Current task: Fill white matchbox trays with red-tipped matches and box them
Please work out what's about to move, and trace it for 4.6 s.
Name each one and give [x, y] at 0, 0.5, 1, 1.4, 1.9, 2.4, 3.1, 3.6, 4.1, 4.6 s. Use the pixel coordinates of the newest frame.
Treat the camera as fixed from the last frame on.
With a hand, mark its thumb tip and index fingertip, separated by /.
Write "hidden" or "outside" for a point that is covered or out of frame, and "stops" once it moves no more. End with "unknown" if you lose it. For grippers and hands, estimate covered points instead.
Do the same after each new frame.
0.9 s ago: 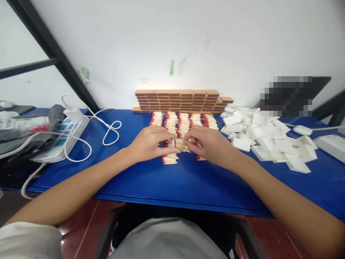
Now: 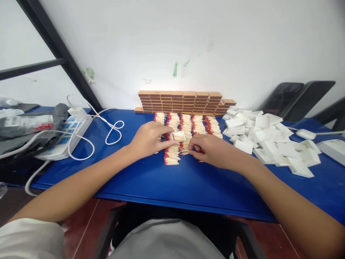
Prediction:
white matchbox tray: [179, 136] [178, 138] [181, 144] [180, 140] [179, 138] [179, 138] [179, 138] [179, 139] [181, 142] [182, 144]
small bunch of red-tipped matches: [187, 152] [190, 146] [183, 143] hidden hidden hidden hidden hidden hidden hidden
small bunch of red-tipped matches: hidden hidden hidden [185, 153] [185, 153] [186, 153] [184, 155] [185, 155] [185, 143] [183, 143]
left hand: [178, 143]/[173, 132] [178, 147]/[174, 135] [183, 155]/[179, 141] [181, 150]/[176, 137] [179, 147]/[175, 134] [178, 146]/[174, 134] [178, 147]/[174, 135] [178, 147]/[174, 135] [181, 152]/[177, 138] [183, 155]/[179, 141]
right hand: [192, 152]/[193, 154] [192, 147]/[194, 149] [187, 145]/[189, 148] [191, 142]/[191, 144] [194, 153]/[193, 156] [195, 154]/[198, 156] [192, 155]/[193, 158] [188, 156]/[189, 158] [189, 144]/[192, 148] [187, 143]/[188, 145]

